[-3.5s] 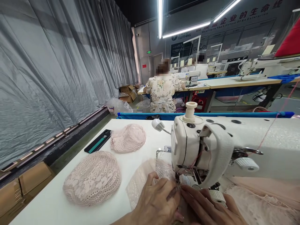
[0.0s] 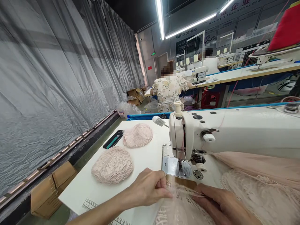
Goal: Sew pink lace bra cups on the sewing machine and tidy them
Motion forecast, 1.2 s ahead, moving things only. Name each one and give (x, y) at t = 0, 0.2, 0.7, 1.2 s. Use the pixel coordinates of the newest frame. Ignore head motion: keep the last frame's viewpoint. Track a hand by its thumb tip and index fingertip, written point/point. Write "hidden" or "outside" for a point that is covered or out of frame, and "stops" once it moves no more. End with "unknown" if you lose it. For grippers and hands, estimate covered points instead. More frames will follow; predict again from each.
left hand: (174, 196)/(163, 193) (160, 184)/(165, 189) (149, 194)/(155, 198) (187, 191)/(184, 183)

